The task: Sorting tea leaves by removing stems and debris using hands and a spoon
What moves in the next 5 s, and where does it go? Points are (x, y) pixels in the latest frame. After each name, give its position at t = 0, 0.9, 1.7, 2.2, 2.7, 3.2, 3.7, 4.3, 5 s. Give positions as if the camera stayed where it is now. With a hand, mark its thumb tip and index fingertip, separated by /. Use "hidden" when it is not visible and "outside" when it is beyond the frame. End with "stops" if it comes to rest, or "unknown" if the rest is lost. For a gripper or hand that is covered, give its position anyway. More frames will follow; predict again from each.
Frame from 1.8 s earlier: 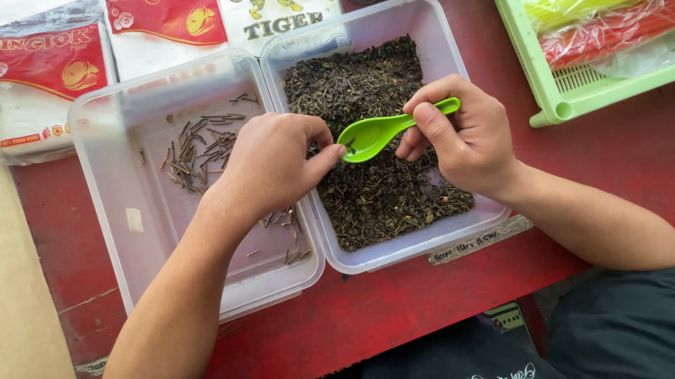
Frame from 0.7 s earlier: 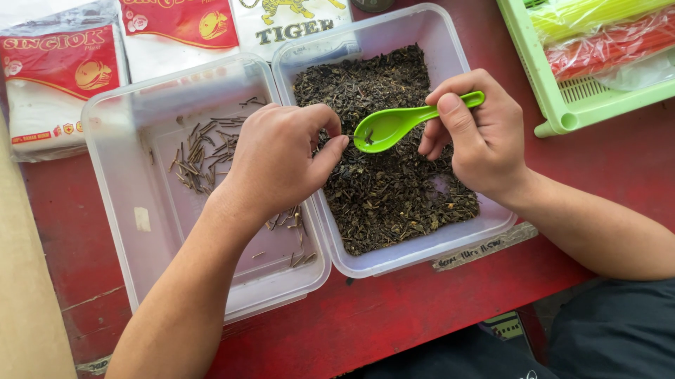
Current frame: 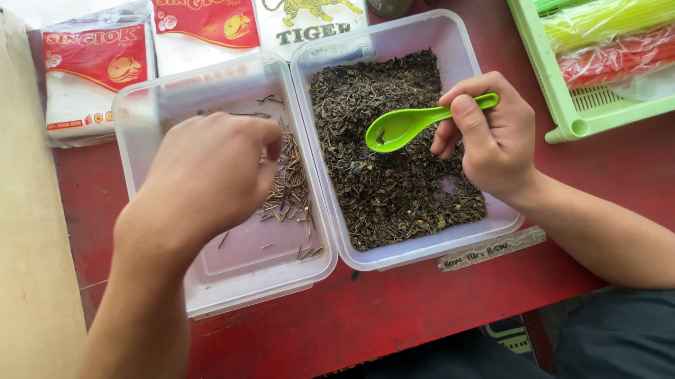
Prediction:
green plastic spoon: (419, 119) (407, 131) (409, 121) (410, 123) (430, 107) (440, 104) (437, 105) (432, 109) (431, 108)
left hand: (264, 162)/(266, 171) (372, 150)/(352, 151) (361, 143)/(364, 144) (357, 138)/(368, 131) (341, 124)/(361, 114) (326, 112)/(335, 111) (293, 144)/(294, 137) (333, 146)/(322, 139) (331, 137)/(326, 133)
right hand: (457, 96)/(448, 102) (444, 113)/(432, 115) (434, 117)/(436, 108) (437, 120)/(419, 119) (461, 103)/(442, 98) (475, 100)/(453, 99) (470, 102)/(450, 102) (464, 102)/(446, 101) (462, 105)/(443, 104)

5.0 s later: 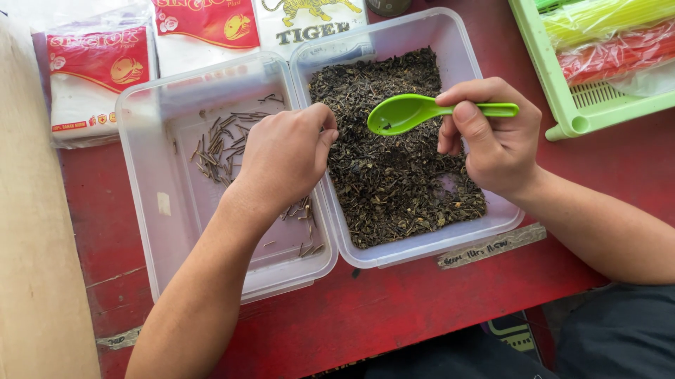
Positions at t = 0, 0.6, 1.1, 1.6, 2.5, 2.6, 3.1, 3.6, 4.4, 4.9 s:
green plastic spoon: (429, 107) (429, 108) (430, 108) (441, 105) (437, 104) (436, 102) (430, 135) (439, 194) (395, 163) (462, 192)
left hand: (331, 136)/(326, 133) (337, 118)/(328, 116) (336, 125)/(345, 115) (308, 130)/(317, 107) (305, 101)/(304, 99) (316, 105)/(316, 105) (343, 134)/(327, 138) (329, 142)/(325, 135) (327, 133)/(323, 128) (317, 119)/(314, 114)
right hand: (460, 103)/(441, 103) (461, 102)/(442, 103) (462, 103)/(443, 102) (478, 116)/(460, 112) (464, 116)/(449, 113) (463, 119)/(447, 112) (449, 143)/(446, 131) (417, 173)/(453, 184) (388, 132)/(403, 164) (442, 176)/(484, 185)

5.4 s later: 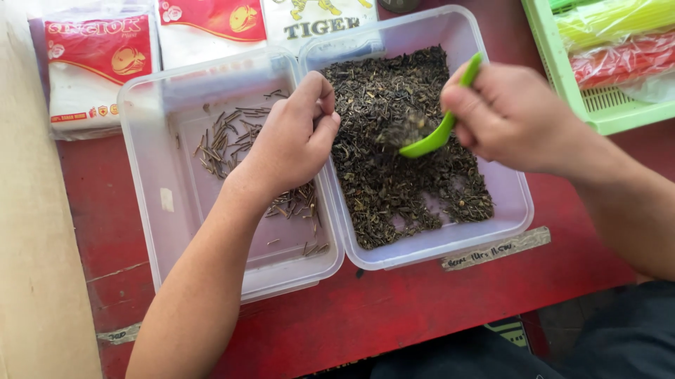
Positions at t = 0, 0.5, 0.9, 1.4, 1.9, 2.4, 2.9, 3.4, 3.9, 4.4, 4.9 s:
green plastic spoon: (443, 128) (466, 187) (457, 148) (463, 147) (464, 105) (431, 107) (426, 93) (435, 114) (426, 112) (445, 91) (448, 78)
left hand: (331, 117)/(327, 114) (334, 118)/(328, 114) (335, 119)/(329, 116) (325, 128)/(330, 117) (333, 128)/(333, 119) (342, 127)/(338, 124) (344, 132)/(342, 131) (348, 138)/(338, 113) (355, 137)/(342, 114) (354, 134)/(345, 129) (351, 132)/(346, 128)
right hand: (444, 95)/(450, 122) (441, 167)/(479, 176) (444, 124)/(476, 147) (448, 126)/(471, 137) (455, 75)/(464, 80) (433, 85)/(441, 86) (444, 98)/(436, 91) (454, 122)/(438, 120) (442, 111)/(430, 113) (462, 98)/(450, 92) (465, 91)/(453, 81)

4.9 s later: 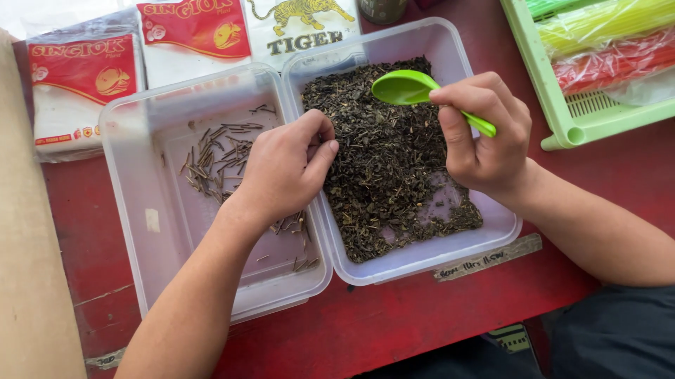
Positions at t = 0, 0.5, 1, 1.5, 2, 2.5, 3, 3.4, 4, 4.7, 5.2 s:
green plastic spoon: (426, 92) (410, 108) (412, 113) (429, 148) (437, 124) (425, 128) (390, 140) (433, 167) (428, 114) (403, 214) (396, 180)
left hand: (335, 146)/(330, 142) (336, 149)/(331, 144) (334, 148)/(329, 144) (335, 148)/(329, 145) (332, 148)/(325, 149) (331, 147)/(325, 147) (328, 149)/(324, 147) (329, 147)/(325, 146) (329, 143)/(324, 143) (330, 145)/(323, 146) (352, 216)/(335, 204)
right hand: (444, 104)/(432, 94) (425, 107)/(414, 107) (429, 106)/(419, 112) (425, 124)/(428, 130) (448, 109)/(449, 114) (435, 113)/(435, 119) (407, 145)/(399, 138) (433, 141)/(438, 146) (439, 100)/(428, 105) (385, 198)/(403, 210) (396, 170)/(402, 173)

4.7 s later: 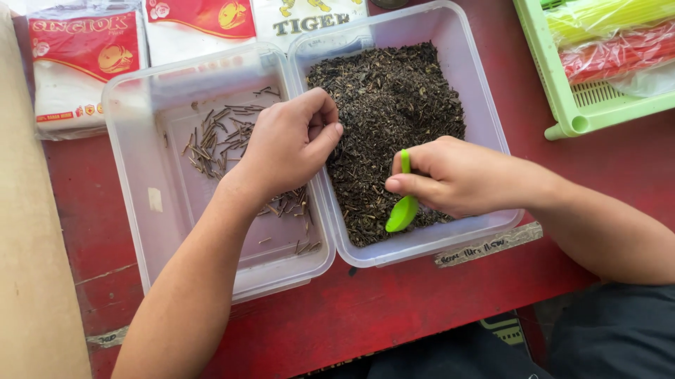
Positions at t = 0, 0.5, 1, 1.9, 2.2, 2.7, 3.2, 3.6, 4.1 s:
green plastic spoon: (406, 200) (401, 165) (407, 142) (416, 110) (418, 108) (418, 117) (415, 122) (411, 125) (409, 128)
left hand: (336, 130)/(329, 130) (355, 202)/(338, 189) (354, 189)/(342, 187) (361, 128)/(353, 133) (354, 120)/(351, 129) (347, 112)/(352, 121) stops
right hand: (389, 184)/(406, 197) (401, 155)/(407, 159) (420, 131)/(411, 142) (412, 132)/(412, 124) (423, 138)/(412, 126) (431, 150)/(415, 134) (428, 156)/(411, 139) (420, 158)/(404, 146) (422, 156)/(408, 144)

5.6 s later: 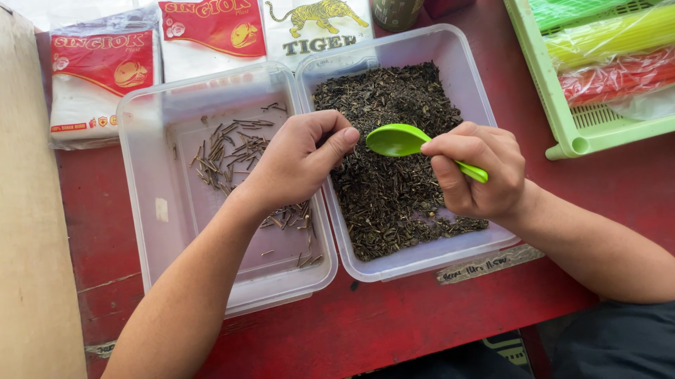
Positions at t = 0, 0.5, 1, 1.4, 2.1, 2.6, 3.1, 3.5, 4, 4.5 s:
green plastic spoon: (420, 143) (427, 145) (447, 155) (440, 140) (431, 143) (425, 176) (437, 125) (441, 168) (436, 145) (436, 150)
left hand: (357, 129)/(354, 154) (349, 122)/(344, 152) (261, 152)/(234, 185) (336, 151)/(308, 173) (362, 149)/(326, 161) (363, 149)/(329, 161) (353, 155)/(323, 161) (349, 154)/(321, 158) (354, 152)/(325, 160) (358, 151)/(326, 160)
right hand: (440, 158)/(427, 149) (447, 161)/(434, 148) (478, 177)/(463, 164) (451, 137)/(447, 134) (438, 138)/(439, 140) (417, 160)/(427, 166) (443, 124)/(452, 130) (436, 153)/(441, 156) (449, 130)/(449, 137) (448, 132)/(449, 144)

